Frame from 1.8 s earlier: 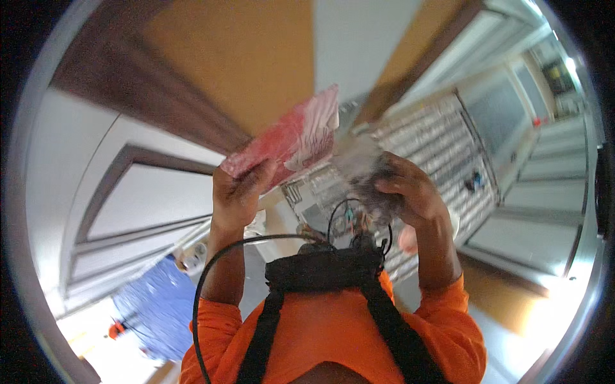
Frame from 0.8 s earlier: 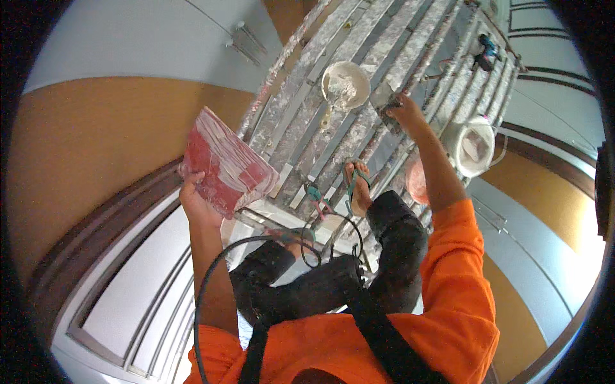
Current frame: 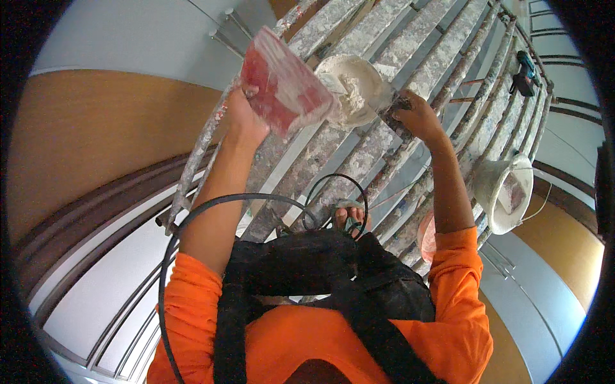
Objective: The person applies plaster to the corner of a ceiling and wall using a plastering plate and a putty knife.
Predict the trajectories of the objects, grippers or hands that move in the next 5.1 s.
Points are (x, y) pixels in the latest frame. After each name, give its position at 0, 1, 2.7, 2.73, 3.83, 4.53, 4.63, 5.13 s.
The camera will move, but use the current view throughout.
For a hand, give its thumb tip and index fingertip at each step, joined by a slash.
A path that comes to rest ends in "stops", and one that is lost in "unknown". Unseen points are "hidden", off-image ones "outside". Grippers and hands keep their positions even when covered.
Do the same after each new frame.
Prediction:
red plastering plate: (283, 84) (310, 126) (329, 116) (330, 115) (337, 119) (340, 124) (341, 123) (345, 125)
flat metal putty knife blade: (390, 110) (333, 76) (339, 64) (339, 63) (368, 87) (370, 82) (371, 81) (376, 84)
left hand: (256, 84)/(262, 66) (296, 136)/(300, 122) (303, 118)/(309, 101) (304, 118)/(311, 101) (314, 121)/(322, 105) (314, 123)/(321, 108) (315, 122)/(322, 106) (320, 122)/(330, 108)
right hand: (395, 115)/(394, 97) (361, 88)/(358, 88) (363, 74)/(362, 73) (362, 73)/(361, 72) (360, 86)/(343, 82) (365, 81)/(341, 79) (366, 76)/(341, 78) (368, 79)/(349, 79)

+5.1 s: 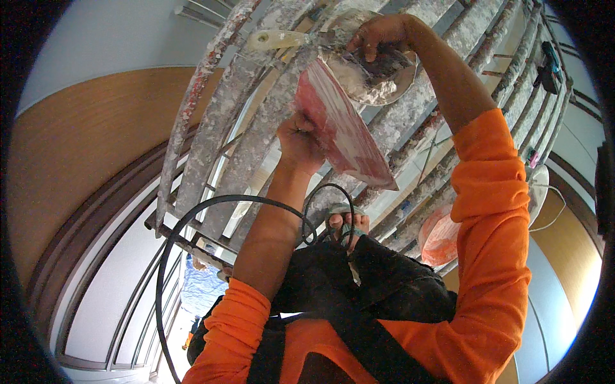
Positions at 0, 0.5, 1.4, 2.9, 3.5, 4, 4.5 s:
red plastering plate: (340, 125) (305, 94) (319, 215) hidden hidden hidden hidden
flat metal putty knife blade: (382, 67) (414, 54) (466, 119) hidden hidden hidden hidden
left hand: (306, 122)/(320, 101) (274, 111)/(280, 97) (240, 227)/(250, 123) unknown
right hand: (371, 62)/(346, 57) (429, 56)/(405, 33) (454, 137)/(477, 169) unknown

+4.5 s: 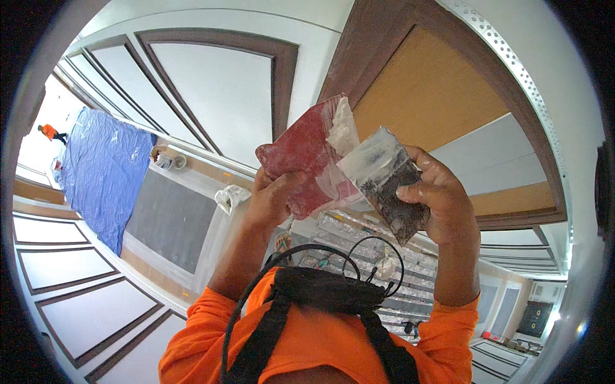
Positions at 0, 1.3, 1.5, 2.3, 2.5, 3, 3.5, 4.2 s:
red plastering plate: (310, 158) (310, 149) (301, 145) (270, 131) (283, 114) (341, 60) (403, 159) (371, 168)
flat metal putty knife blade: (386, 182) (460, 115) (499, 106) (472, 69) (467, 136) (429, 160) (413, 180) (403, 172)
left hand: (301, 175)/(304, 150) (292, 158)/(294, 135) (281, 152)/(281, 129) (247, 142)/(249, 118) (262, 133)/(255, 107) (348, 95)/(313, 63) (388, 189)/(397, 166) (345, 198)/(370, 168)
right hand: (406, 191)/(390, 149) (440, 129)/(472, 101) (461, 107)/(515, 107) (452, 100)/(470, 59) (446, 148)/(474, 117) (426, 164)/(427, 144) (423, 178)/(397, 163) (420, 176)/(390, 150)

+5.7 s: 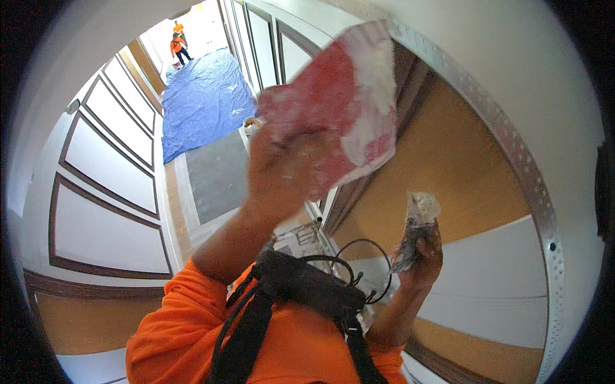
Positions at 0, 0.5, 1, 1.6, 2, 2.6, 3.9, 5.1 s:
red plastering plate: (334, 108) (299, 176) (255, 38) outside (401, 113) (286, 176) (286, 154) (269, 121)
flat metal putty knife blade: (415, 230) (349, 209) (366, 182) (407, 219) (419, 233) (364, 176) (303, 180) (370, 145)
left hand: (327, 143)/(331, 104) (270, 190)/(287, 174) (255, 59)/(255, 46) (317, 32)/(317, 7) (352, 136)/(362, 104) (267, 157)/(283, 155) (269, 164)/(283, 154) (248, 116)/(256, 106)
right hand: (419, 242)/(422, 209) (359, 221)/(351, 176) (368, 194)/(374, 157) (407, 230)/(417, 202) (416, 240)/(429, 214) (356, 187)/(380, 166) (306, 180)/(310, 166) (363, 150)/(377, 136)

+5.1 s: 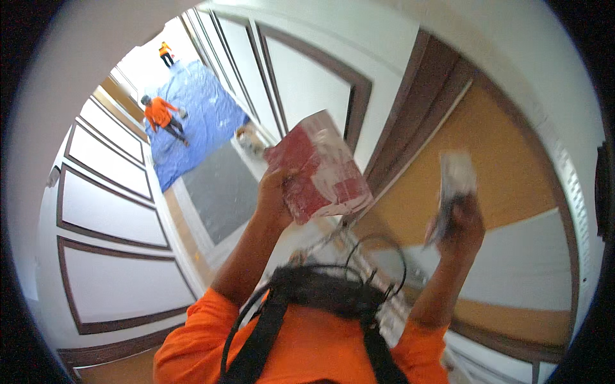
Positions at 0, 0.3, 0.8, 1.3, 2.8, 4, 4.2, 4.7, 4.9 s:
red plastering plate: (318, 168) outside (464, 54) outside (389, 218) outside outside (481, 47) (554, 200)
flat metal putty knife blade: (453, 195) (462, 237) (470, 247) (464, 247) (422, 273) (457, 257) (466, 255) (483, 256) (488, 260)
left hand: (289, 167)/(294, 148) (337, 41)/(316, 8) (474, 101)/(472, 47) (346, 17)/outside (366, 253)/(366, 214) (345, 13)/outside (359, 17)/outside (466, 102)/(473, 52) (516, 232)/(542, 188)
right hand: (452, 207)/(454, 179) (464, 248)/(471, 226) (471, 252)/(473, 238) (471, 252)/(472, 236) (435, 286)/(428, 241) (460, 270)/(468, 237) (469, 266)/(476, 237) (487, 266)/(491, 241) (485, 273)/(494, 247)

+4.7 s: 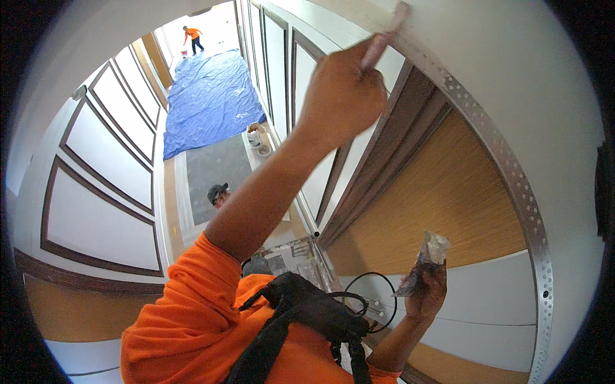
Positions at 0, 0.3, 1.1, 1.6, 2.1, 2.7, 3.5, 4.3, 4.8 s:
red plastering plate: (384, 38) (460, 152) (290, 159) outside (356, 4) (285, 1) (385, 25) (325, 190) (288, 210)
flat metal putty knife blade: (424, 264) (429, 270) (352, 210) (374, 226) (402, 249) (405, 262) (418, 268) (426, 240) (341, 222)
left hand: (367, 74)/(384, 44) (413, 177)/(444, 142) (259, 163)/(276, 152) outside (347, 29)/(357, 8) outside (382, 40)/(391, 14) (322, 202)/(327, 189) (282, 210)/(285, 211)
right hand: (426, 274)/(436, 253) (422, 281)/(438, 260) (346, 225)/(365, 187) (370, 234)/(390, 207) (391, 258)/(415, 237) (403, 273)/(421, 255) (418, 276)/(431, 262) (426, 256)/(424, 237) (340, 230)/(349, 208)

